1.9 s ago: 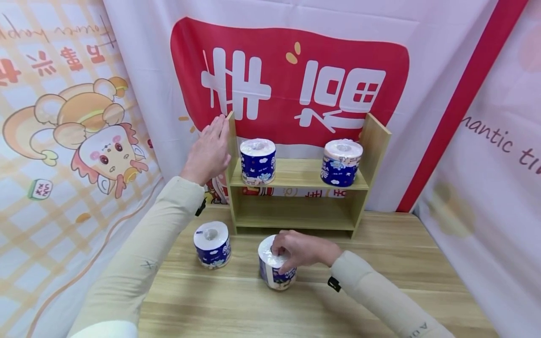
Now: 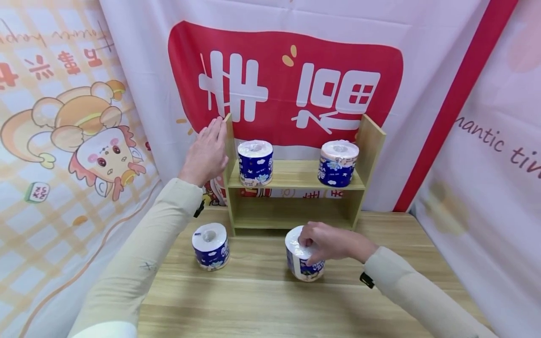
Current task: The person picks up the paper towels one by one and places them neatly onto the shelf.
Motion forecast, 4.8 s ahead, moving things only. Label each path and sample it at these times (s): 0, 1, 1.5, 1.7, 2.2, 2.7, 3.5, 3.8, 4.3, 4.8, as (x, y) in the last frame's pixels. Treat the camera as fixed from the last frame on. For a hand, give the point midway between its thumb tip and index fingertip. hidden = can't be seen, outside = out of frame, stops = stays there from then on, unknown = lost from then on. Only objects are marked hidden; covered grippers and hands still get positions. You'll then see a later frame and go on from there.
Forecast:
blue-wrapped paper roll: (305, 253) (319, 247) (318, 235) (317, 232) (315, 226) (316, 221) (314, 214) stops
right hand: (301, 256) (316, 248) (315, 237) (313, 234) (310, 227) (311, 223) (310, 216) (308, 214) stops

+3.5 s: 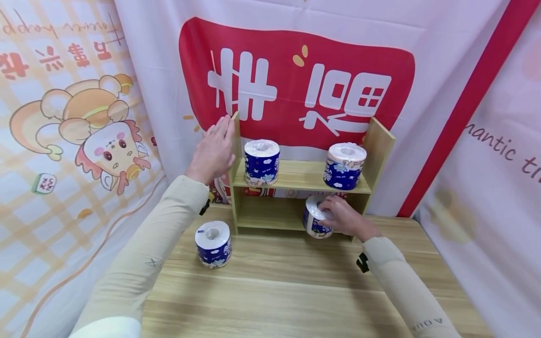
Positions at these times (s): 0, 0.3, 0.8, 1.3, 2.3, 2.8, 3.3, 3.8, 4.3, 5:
right hand: (315, 218) (312, 216) (312, 214) (311, 212) (313, 210) (317, 214) (320, 208) (335, 194) (354, 174) (372, 141)

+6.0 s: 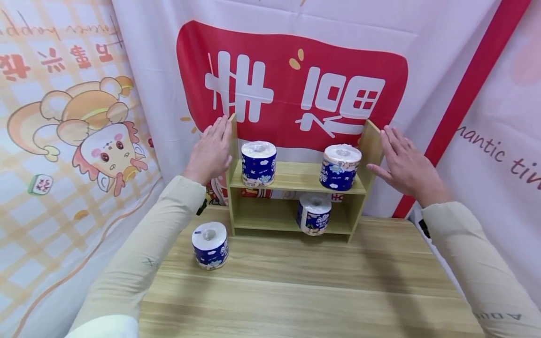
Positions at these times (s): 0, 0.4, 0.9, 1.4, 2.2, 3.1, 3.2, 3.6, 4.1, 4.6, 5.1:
left hand: (227, 139) (228, 138) (225, 140) (223, 158) (213, 216) (211, 246) stops

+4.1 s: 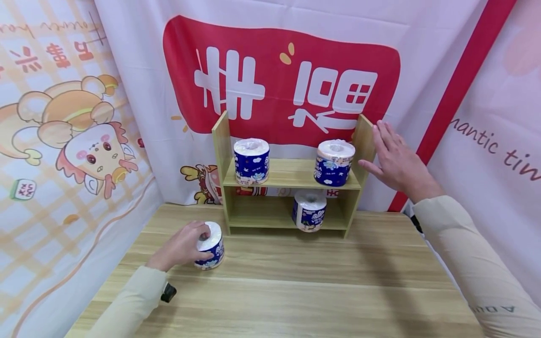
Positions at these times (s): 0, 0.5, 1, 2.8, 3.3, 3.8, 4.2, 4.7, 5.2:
blue-wrapped paper roll: (207, 245) (207, 246) (208, 246) (233, 242) (245, 238) (255, 234) (260, 229) (267, 223) (270, 219)
left hand: (207, 247) (207, 249) (208, 249) (233, 244) (245, 240) (255, 237) (261, 232) (267, 225) (270, 220)

